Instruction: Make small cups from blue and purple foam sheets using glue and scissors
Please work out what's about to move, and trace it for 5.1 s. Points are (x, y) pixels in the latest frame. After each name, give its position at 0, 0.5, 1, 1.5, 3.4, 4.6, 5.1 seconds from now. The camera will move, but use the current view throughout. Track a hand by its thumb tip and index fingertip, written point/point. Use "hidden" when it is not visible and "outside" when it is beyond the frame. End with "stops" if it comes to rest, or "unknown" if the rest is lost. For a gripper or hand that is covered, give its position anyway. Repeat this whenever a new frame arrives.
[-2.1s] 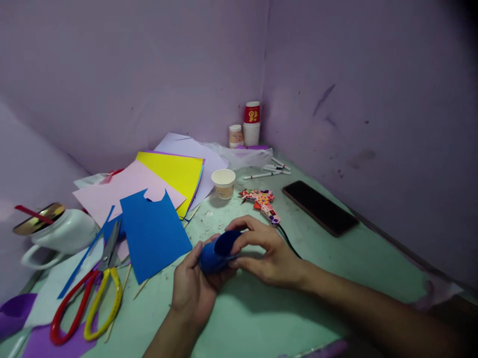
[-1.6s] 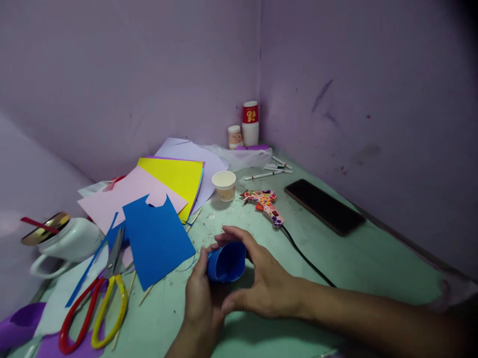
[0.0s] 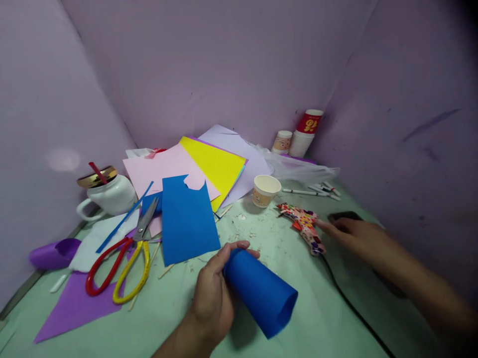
blue foam cup: (260, 291) (256, 289) (264, 310) (268, 321) hidden (260, 330) (260, 327)
colorful patterned glue gun: (302, 222) (302, 217) (335, 225) (293, 277) (288, 271) (297, 275) (305, 224)
left hand: (231, 241)/(244, 244) (229, 242)/(244, 244) (238, 247)/(253, 260) (238, 246)/(253, 266) unknown
right hand: (316, 221)/(328, 235) (299, 231)/(317, 241) (334, 255)/(342, 259) (311, 293)/(287, 266) (299, 290)/(290, 277) (312, 293)/(313, 283) (301, 222)/(307, 235)

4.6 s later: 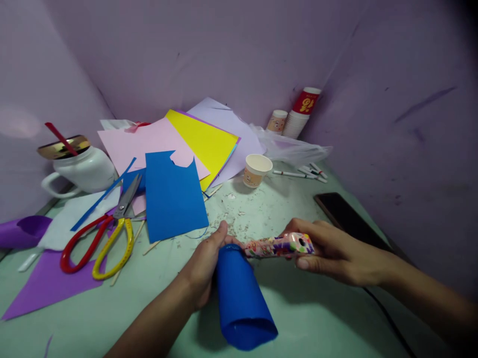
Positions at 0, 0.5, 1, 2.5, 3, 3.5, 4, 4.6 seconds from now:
blue foam cup: (243, 296) (243, 293) (248, 263) (249, 284) (250, 284) (274, 273) (269, 271) (269, 272)
colorful patterned glue gun: (281, 247) (291, 203) stops
left hand: (229, 224)/(242, 245) (227, 224)/(243, 246) (212, 224)/(229, 227) (224, 223)/(252, 240) (224, 221)/(251, 231) (209, 215)/(225, 223) (210, 220)/(223, 227) (215, 220)/(227, 227)
right hand: (293, 261)/(295, 253) (288, 200)/(292, 212) (264, 272)/(266, 219) (254, 305)/(240, 274) (260, 303)/(239, 274) (277, 285)/(253, 258) (268, 276)/(251, 256) (265, 276)/(250, 254)

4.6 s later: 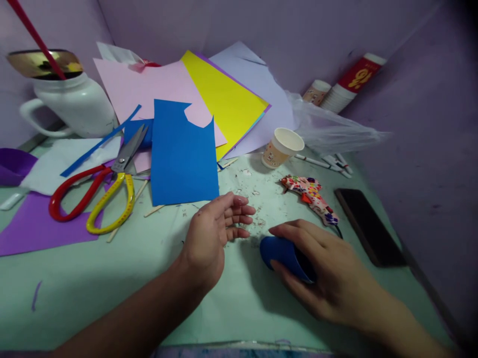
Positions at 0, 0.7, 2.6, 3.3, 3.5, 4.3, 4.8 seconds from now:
blue foam cup: (287, 259) (301, 257) (323, 246) (315, 299) (315, 305) (310, 301) (310, 300)
right hand: (280, 261)/(268, 236) (282, 289)/(291, 213) (336, 271)/(333, 223) (320, 314)/(305, 282) (305, 326)/(299, 291) (293, 299)/(301, 294) (294, 298)/(303, 296)

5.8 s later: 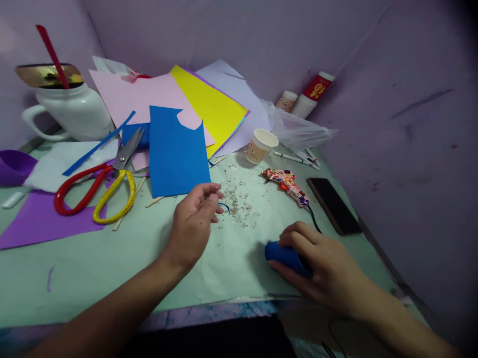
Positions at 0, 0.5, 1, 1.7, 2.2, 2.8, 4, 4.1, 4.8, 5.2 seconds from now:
blue foam cup: (288, 259) (288, 204) (223, 243) (221, 241) (230, 244) (222, 227) (225, 239) (225, 239) (258, 201) (290, 220)
left hand: (218, 194)/(221, 190) (209, 184)/(217, 186) (206, 179)/(235, 188) (207, 184)/(234, 194) (208, 182)/(236, 195) (199, 177)/(224, 179) (208, 183)/(236, 187) (208, 184)/(237, 187) (218, 179)/(218, 172) (231, 197)/(226, 194)
right hand: (278, 260)/(280, 254) (282, 202)/(289, 188) (210, 263)/(215, 256) (207, 252)/(210, 242) (218, 259)/(223, 252) (222, 259)/(213, 223) (236, 247)/(223, 237) (235, 247)/(224, 238) (256, 189)/(261, 171) (282, 217)/(279, 211)

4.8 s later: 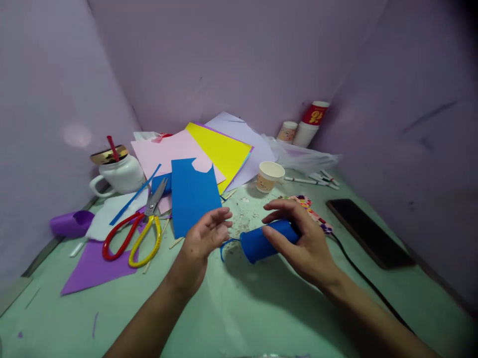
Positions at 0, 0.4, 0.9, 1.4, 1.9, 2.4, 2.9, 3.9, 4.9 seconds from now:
blue foam cup: (269, 240) (309, 258) (299, 259) (300, 260) (257, 251) (247, 252) (255, 255) (267, 242) (240, 237)
left hand: (229, 223)/(229, 212) (244, 236)/(239, 231) (246, 245)/(243, 243) (247, 246)/(246, 247) (265, 266)/(256, 234) (252, 261)/(240, 228) (256, 253)/(245, 237) (263, 271)/(253, 231) (258, 249)/(235, 223)
right hand: (266, 227)/(267, 210) (299, 254)/(296, 247) (296, 250)/(291, 250) (296, 250)/(291, 249) (249, 252)/(238, 221) (274, 272)/(263, 211) (262, 253)/(254, 231) (266, 272)/(254, 220) (277, 228)/(273, 225)

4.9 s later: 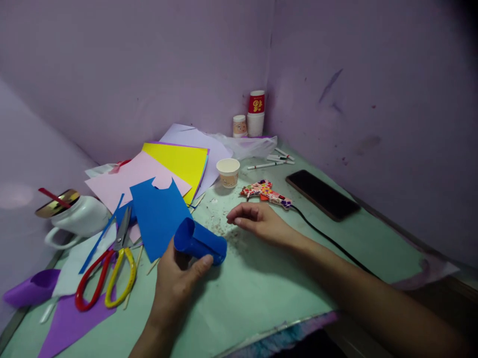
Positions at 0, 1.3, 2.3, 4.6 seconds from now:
blue foam cup: (200, 244) (249, 258) (243, 263) hidden
left hand: (213, 250)/(197, 231) (244, 269)/(238, 244) (254, 276)/(249, 253) unknown
right hand: (235, 222)/(230, 221) (251, 277)/(241, 238) (224, 286)/(221, 245) (260, 127)/(262, 120)

